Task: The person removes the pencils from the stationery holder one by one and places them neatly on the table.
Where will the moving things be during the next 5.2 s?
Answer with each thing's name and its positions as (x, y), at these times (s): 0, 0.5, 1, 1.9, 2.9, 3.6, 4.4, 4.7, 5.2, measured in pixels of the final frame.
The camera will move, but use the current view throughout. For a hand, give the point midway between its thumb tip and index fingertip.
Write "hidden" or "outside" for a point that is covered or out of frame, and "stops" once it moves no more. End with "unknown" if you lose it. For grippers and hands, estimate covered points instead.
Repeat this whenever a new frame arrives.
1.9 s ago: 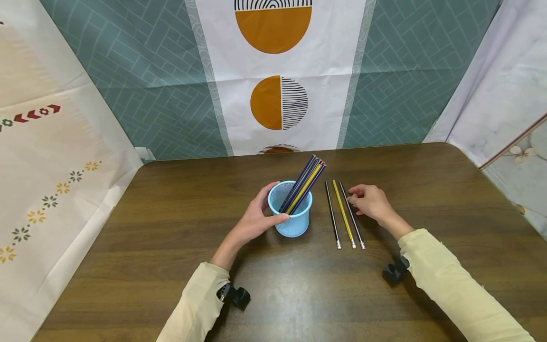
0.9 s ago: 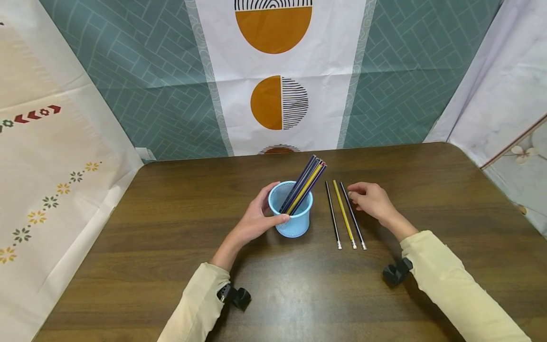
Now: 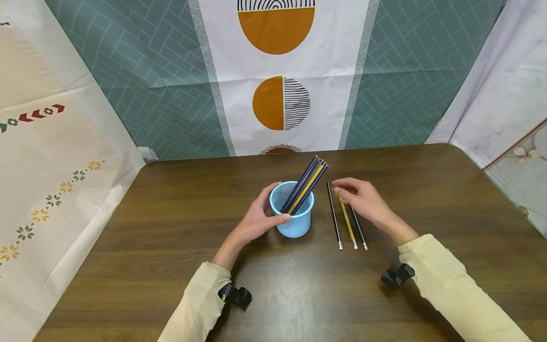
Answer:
purple pencil: (309, 191) (309, 191) (309, 191) (310, 192) (318, 184) (323, 176) (330, 163) (334, 164) (337, 168)
right hand: (332, 187) (320, 189) (312, 187) (309, 188) (319, 176) (326, 165) (330, 155) stops

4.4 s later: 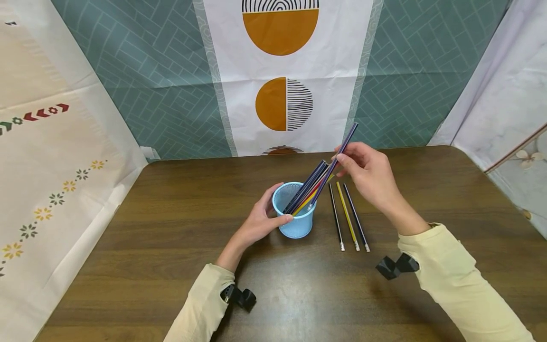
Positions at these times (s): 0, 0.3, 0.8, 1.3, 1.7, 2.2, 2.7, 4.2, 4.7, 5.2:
purple pencil: (333, 164) (338, 165) (341, 169) (346, 179) (352, 186) (358, 194) (361, 200) (364, 213) (362, 215) (363, 220)
right hand: (333, 156) (337, 152) (337, 155) (340, 162) (345, 167) (350, 174) (352, 181) (356, 197) stops

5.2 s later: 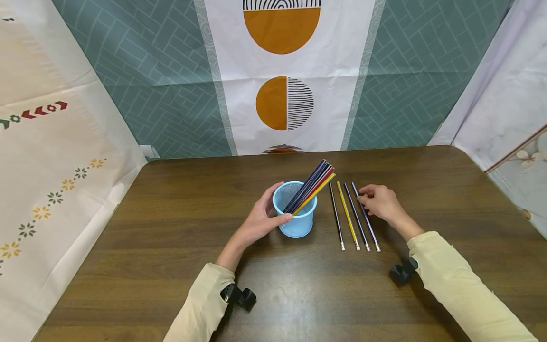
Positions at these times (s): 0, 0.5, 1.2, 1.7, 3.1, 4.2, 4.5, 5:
right hand: (357, 197) (358, 193) (344, 189) (329, 194) (315, 193) (319, 189) (319, 188) (322, 185)

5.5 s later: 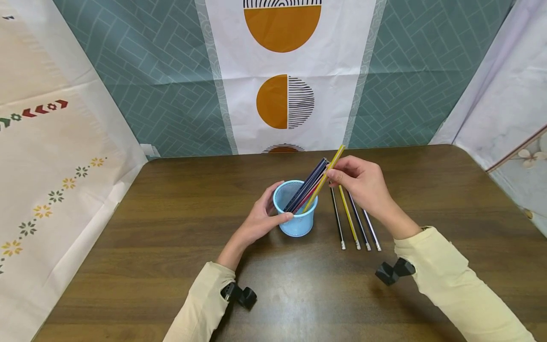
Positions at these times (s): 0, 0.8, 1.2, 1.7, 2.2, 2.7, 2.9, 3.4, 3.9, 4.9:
yellow pencil: (323, 181) (331, 168) (342, 163) (353, 166) (354, 179) (357, 184) (359, 187) (366, 196) (373, 203) (375, 212)
right hand: (327, 173) (335, 159) (343, 151) (350, 150) (351, 155) (352, 160) (352, 161) (356, 170) (362, 179) (364, 191)

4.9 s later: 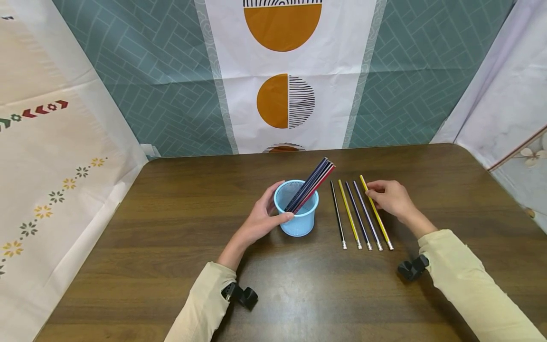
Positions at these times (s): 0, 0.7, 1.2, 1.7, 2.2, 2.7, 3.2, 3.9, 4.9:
yellow pencil: (376, 212) (378, 215) (376, 218) (380, 225) stops
right hand: (365, 190) (365, 194) (366, 194) (366, 193) (364, 189) (349, 188) (332, 187) (319, 186) (317, 182)

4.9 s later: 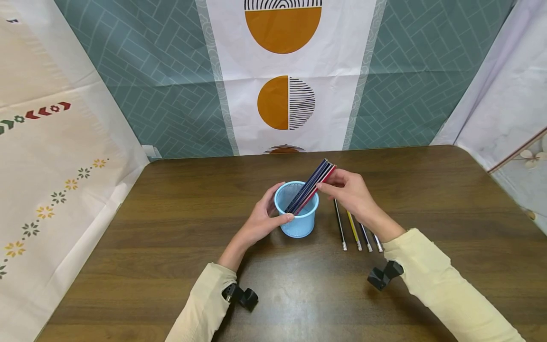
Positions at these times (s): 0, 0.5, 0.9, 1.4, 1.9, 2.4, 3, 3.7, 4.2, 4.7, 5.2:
red pencil: (315, 191) (318, 189) (322, 186) (326, 182) (330, 178) (335, 169) (346, 164) (358, 174) (366, 186) (372, 193) (379, 199)
right hand: (317, 183) (320, 181) (325, 178) (330, 172) (333, 168) (340, 157) (347, 148) (353, 154) (356, 163) (361, 170) (365, 175)

